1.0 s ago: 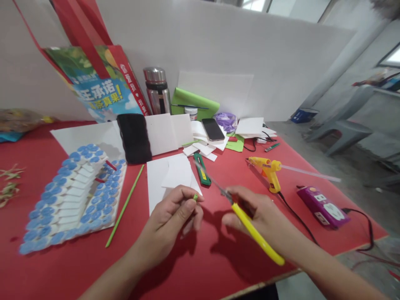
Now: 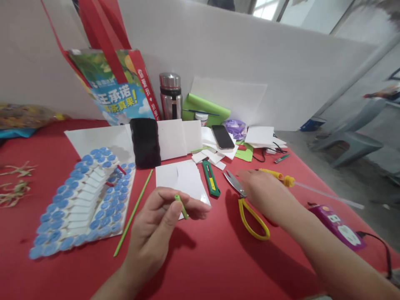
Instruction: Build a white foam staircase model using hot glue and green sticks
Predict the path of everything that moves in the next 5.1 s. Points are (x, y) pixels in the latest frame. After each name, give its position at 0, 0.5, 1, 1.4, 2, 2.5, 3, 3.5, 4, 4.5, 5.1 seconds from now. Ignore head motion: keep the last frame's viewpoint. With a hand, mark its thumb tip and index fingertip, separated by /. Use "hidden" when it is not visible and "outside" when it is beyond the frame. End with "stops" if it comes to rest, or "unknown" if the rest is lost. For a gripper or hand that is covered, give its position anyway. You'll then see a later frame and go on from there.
scissors with yellow and red handles: (242, 198) (254, 213) stops
short green stick: (181, 206) (157, 196) (160, 193) (162, 192) (160, 193) (159, 194) (164, 197) (171, 201) (174, 198) (181, 207) (185, 206)
white foam staircase model on square base: (182, 182) (182, 182) (182, 182) (182, 182) (182, 194) (180, 194) (181, 196) (190, 200) (195, 203) (198, 207) (197, 210)
green utility knife: (211, 179) (211, 179) (211, 179) (211, 179) (211, 179) (211, 179) (211, 179) (220, 182) (233, 196) stops
left hand: (179, 200)/(184, 203) (160, 193)/(155, 191) (161, 186)/(157, 187) (163, 187)/(162, 187) (161, 186)/(161, 187) (159, 187)/(160, 187) (164, 189)/(166, 189) (173, 194)/(173, 199) (179, 201)/(179, 197) (184, 212)/(181, 209) (187, 211)/(185, 209)
right hand: (249, 185)/(243, 191) (226, 171)/(220, 174) (216, 165)/(212, 167) (214, 163)/(211, 166) (209, 166)/(209, 165) (217, 166)/(215, 166) (215, 189)/(214, 181) (221, 187)/(222, 186) (219, 201)/(216, 203) (215, 205)/(214, 204) (214, 205)/(214, 203)

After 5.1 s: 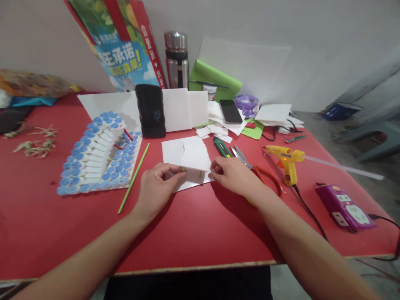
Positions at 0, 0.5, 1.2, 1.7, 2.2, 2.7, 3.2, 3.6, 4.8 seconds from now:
scissors with yellow and red handles: (251, 169) (251, 169) (246, 172) (246, 170) (247, 169) (249, 172) (239, 142) (238, 142) (223, 166)
short green stick: (183, 169) (183, 170) (193, 169) (194, 159) (192, 157) (192, 149) (193, 148) (211, 162) (183, 145)
left hand: (185, 173)/(183, 173) (184, 173)/(184, 173) (196, 163)/(192, 165) (199, 151)/(194, 153) (191, 149)/(186, 152) (190, 149)/(182, 152) (195, 155)/(199, 148) (210, 165)/(210, 165) (185, 145)/(190, 151)
right hand: (213, 174)/(213, 173) (212, 173)/(213, 172) (242, 176)/(251, 173) (245, 181)/(249, 174) (253, 184)/(252, 172) (257, 182)/(254, 172) (215, 157)/(231, 132) (218, 159)/(223, 142) (204, 196)/(209, 157)

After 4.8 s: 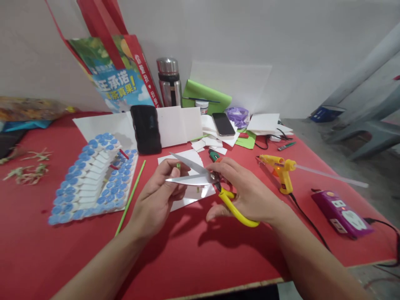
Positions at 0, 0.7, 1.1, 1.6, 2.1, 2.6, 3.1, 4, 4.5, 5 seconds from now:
scissors with yellow and red handles: (219, 185) (217, 187) (217, 187) (218, 188) (259, 202) (290, 200) (269, 185) (244, 175) stops
short green stick: (179, 167) hidden hidden hidden hidden hidden (226, 209) (159, 175) (159, 180) (181, 190)
left hand: (181, 167)/(187, 171) (188, 177)/(191, 182) (190, 177)/(192, 182) (191, 176)/(190, 186) (224, 179)/(224, 187) (254, 177)/(251, 186) (237, 188)/(235, 198) (157, 171)/(164, 171) (163, 183)/(162, 183) (185, 193)/(183, 191)
right hand: (203, 216)/(205, 175) (200, 220)/(205, 177) (201, 221)/(206, 179) (200, 221)/(207, 183) (232, 225)/(248, 205) (263, 207)/(280, 213) (264, 190)/(269, 194) (219, 147)/(217, 150) (231, 157)/(231, 163) unknown

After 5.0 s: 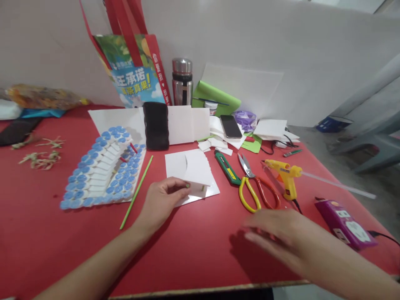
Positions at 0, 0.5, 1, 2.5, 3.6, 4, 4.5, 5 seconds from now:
short green stick: (188, 186) hidden hidden (178, 165) (184, 161) stops
yellow hot glue gun: (286, 172) (286, 172) (286, 172) hidden (228, 167) stops
left hand: (191, 189)/(189, 187) (191, 186)/(188, 187) (191, 186)/(189, 186) (182, 165)/(183, 164) (180, 163)/(186, 163) (183, 165)/(189, 164) stops

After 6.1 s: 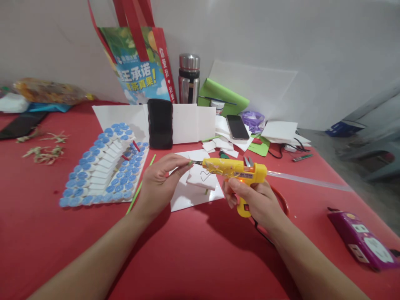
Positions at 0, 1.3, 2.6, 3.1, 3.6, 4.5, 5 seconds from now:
short green stick: (191, 163) (190, 156) (191, 156) (192, 156) (191, 155) (169, 146) (173, 177)
yellow hot glue gun: (238, 172) (246, 193) hidden hidden (244, 190) (322, 164) (307, 177)
left hand: (189, 166)/(194, 166) (184, 157)/(184, 154) (184, 157)/(184, 154) (185, 158)/(184, 153) (185, 159)/(185, 152) (167, 153)/(170, 141) (175, 179)/(174, 175)
right hand: (226, 179)/(229, 199) (224, 195)/(229, 199) unknown

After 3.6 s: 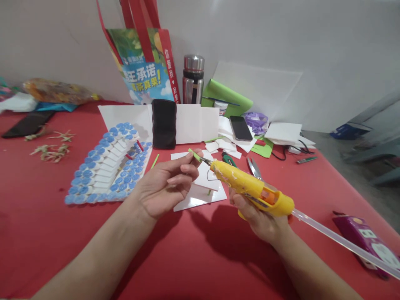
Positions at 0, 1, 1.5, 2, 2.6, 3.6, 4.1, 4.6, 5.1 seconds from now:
short green stick: (195, 155) (174, 145) (177, 177) (184, 186) (187, 185) (193, 189) (193, 188) hidden hidden
yellow hot glue gun: (253, 189) (332, 165) (312, 179) (318, 186) stops
left hand: (189, 159)/(189, 152) (171, 152)/(175, 140) (179, 179)/(178, 175) (183, 186)/(186, 185) (186, 188)/(189, 186) (195, 192)/(198, 192) stops
right hand: (229, 194)/(235, 204) (293, 167)/(281, 173) (296, 176)/(303, 191) (306, 205)/(313, 202) (217, 190)/(211, 173) (210, 189)/(208, 175) (209, 190)/(204, 172) (210, 189)/(195, 182) (210, 190)/(195, 183)

